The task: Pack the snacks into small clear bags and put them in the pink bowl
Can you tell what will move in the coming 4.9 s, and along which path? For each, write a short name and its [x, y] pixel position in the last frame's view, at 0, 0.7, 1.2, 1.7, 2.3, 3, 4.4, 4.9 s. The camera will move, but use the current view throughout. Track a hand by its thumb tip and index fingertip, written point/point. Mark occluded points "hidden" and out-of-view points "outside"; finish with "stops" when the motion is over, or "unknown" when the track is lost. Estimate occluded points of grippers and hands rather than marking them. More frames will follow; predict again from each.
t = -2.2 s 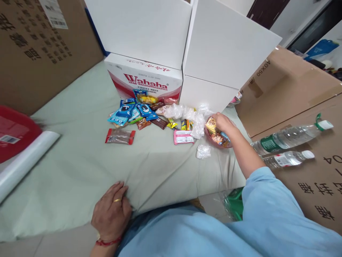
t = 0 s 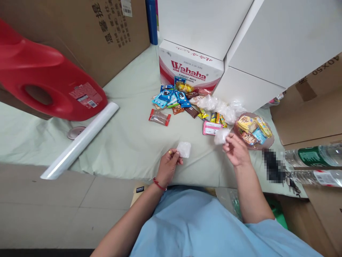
clear plastic bag: [184, 149] [185, 150] [187, 154] [181, 157] [186, 158] [180, 154] [185, 157] [178, 159]
crumpled clear plastic bag: [221, 136] [227, 120] stops
left hand: [180, 151]/[179, 155] [182, 155]/[184, 157] [189, 156]/[187, 161] [182, 158]/[183, 162] [178, 157]/[176, 162] [173, 152]/[172, 158] [186, 160]/[184, 164] [176, 154]/[173, 161]
right hand: [226, 138]/[227, 136] [190, 153]/[191, 154] [194, 162]/[192, 164] [188, 166]/[185, 169] [196, 153]/[196, 158] [181, 169]/[182, 158] [188, 152]/[191, 157] [191, 155]/[193, 158]

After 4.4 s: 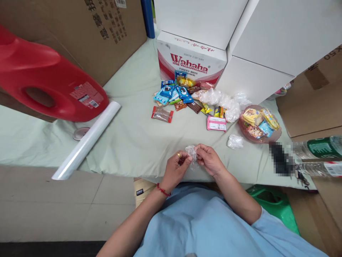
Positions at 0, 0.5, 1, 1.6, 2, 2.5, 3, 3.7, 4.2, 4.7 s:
clear plastic bag: [191, 153] [184, 155] [188, 152] [199, 166] [196, 161] [191, 158] [194, 154] [198, 150] [192, 148] [180, 150]
left hand: [192, 156]/[190, 160] [181, 151]/[179, 158] [184, 152]/[181, 157] [190, 158]/[189, 146] [184, 152]/[186, 150] [177, 153]/[177, 151] [177, 150]/[181, 149] [183, 145]/[183, 145] [162, 151]/[161, 150] [138, 153]/[136, 149]
right hand: [193, 148]/[197, 153] [197, 151]/[198, 154] [194, 151]/[195, 156] [208, 152]/[209, 157] [211, 148]/[205, 151] [206, 147]/[207, 153] [203, 145]/[205, 152] [212, 145]/[211, 150] [223, 139]/[222, 143] [217, 141]/[216, 145]

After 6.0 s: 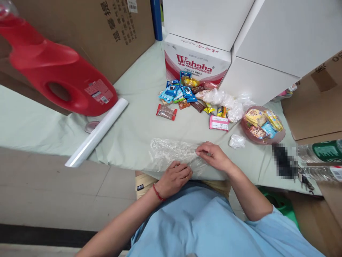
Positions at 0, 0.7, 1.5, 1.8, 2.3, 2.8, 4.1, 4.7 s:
clear plastic bag: [176, 155] [184, 156] [185, 152] [191, 146] [190, 152] [188, 152] [187, 154] [185, 152]
blue snack packets: [188, 94] [188, 94] [188, 94] [188, 94] [188, 94] [187, 95] [188, 146] [190, 144]
left hand: [189, 175]/[192, 175] [165, 153]/[166, 154] [159, 131]/[159, 136] [174, 137]/[175, 134] [172, 139]/[173, 128] stops
right hand: [196, 152]/[196, 154] [194, 148]/[193, 136] [209, 130]/[211, 135] [209, 129]/[210, 134] [216, 146]/[216, 147] [191, 94]/[195, 99] [192, 146]/[189, 138] [194, 149]/[190, 138]

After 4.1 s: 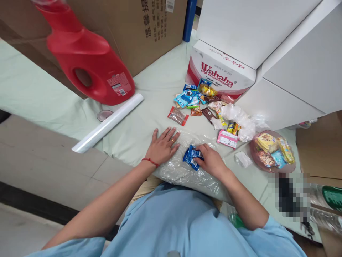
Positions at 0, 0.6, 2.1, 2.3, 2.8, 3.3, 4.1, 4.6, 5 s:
clear plastic bag: [190, 164] [189, 162] [194, 157] [192, 158] [196, 154] [194, 147] [193, 144] [191, 144] [187, 146]
blue snack packets: [193, 157] [196, 155] [197, 152] [197, 152] [197, 152] [197, 152] [196, 150] [196, 150] [186, 148]
left hand: [179, 144]/[182, 133] [178, 145]/[182, 133] [161, 164]/[179, 159] [171, 158]/[174, 159] [179, 167]/[186, 160] [177, 144]/[174, 150] [173, 144]/[172, 144] [181, 140]/[175, 133] [176, 140]/[175, 140]
right hand: [197, 157]/[195, 148] [198, 161]/[196, 148] [208, 172]/[204, 172] [210, 157]/[208, 158] [209, 151]/[209, 153] [209, 158]/[209, 145] [187, 129]/[187, 129] [187, 129]/[186, 132] [186, 155]/[181, 148]

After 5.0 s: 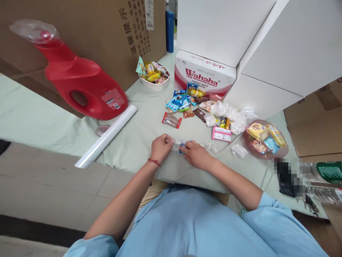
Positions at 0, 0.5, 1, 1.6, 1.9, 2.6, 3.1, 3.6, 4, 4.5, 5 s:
clear plastic bag: [184, 146] [191, 147] [190, 147] [182, 146] [186, 143] [190, 140] [197, 158] [240, 147] [269, 139] [277, 133] [277, 133]
blue snack packets: [183, 148] [193, 148] [190, 148] [181, 146] [185, 143] [190, 140] [197, 158] [241, 147] [269, 139] [277, 133] [277, 133]
clear plastic bag: [239, 151] [239, 151] [239, 151] [239, 151] [239, 151] [239, 151] [239, 151] [239, 151] [239, 151] [239, 151] [221, 149]
left hand: [172, 142]/[172, 142] [188, 147]/[192, 145] [191, 157]/[196, 149] [171, 152]/[177, 150] [182, 151]/[188, 145] [174, 154]/[174, 150] [198, 158]/[195, 153] [182, 154]/[183, 152] [182, 155]/[183, 152] [182, 155]/[183, 154] [194, 157]/[193, 154]
right hand: [184, 154]/[179, 149] [201, 154]/[196, 149] [199, 145]/[197, 146] [186, 144]/[183, 141] [189, 146]/[185, 142] [193, 144]/[190, 140] [204, 156]/[204, 148] unknown

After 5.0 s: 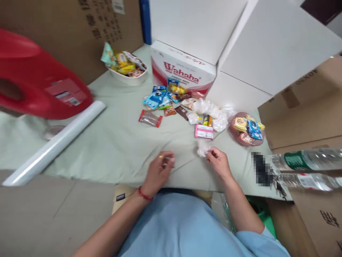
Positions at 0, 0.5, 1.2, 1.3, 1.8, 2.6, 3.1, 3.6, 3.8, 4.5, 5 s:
clear plastic bag: [203, 148] [172, 156] [165, 159] [162, 159] [187, 139] [185, 141] [186, 141] [182, 138] [183, 144] [171, 155] [170, 172]
white bowl of snacks: [128, 69] [128, 69] [128, 69] [128, 69] [128, 69] [135, 89] [135, 102] stops
left hand: [174, 158]/[173, 155] [156, 158]/[156, 161] [162, 162]/[162, 165] [159, 159]/[158, 164] [138, 116]/[141, 118] [139, 106]/[138, 105] [168, 142]/[168, 141] [164, 132]/[157, 138] [155, 136]/[149, 144] [139, 151]/[147, 157] [142, 170]/[145, 165]
right hand: [206, 152]/[204, 152] [186, 153]/[190, 153] [177, 150]/[178, 151] [173, 153]/[175, 149] [195, 143]/[195, 143] [194, 143]/[191, 143] [197, 144]/[192, 140] [203, 140]/[201, 140] [208, 145]/[206, 145] [158, 174]/[157, 167] [184, 145]/[186, 147]

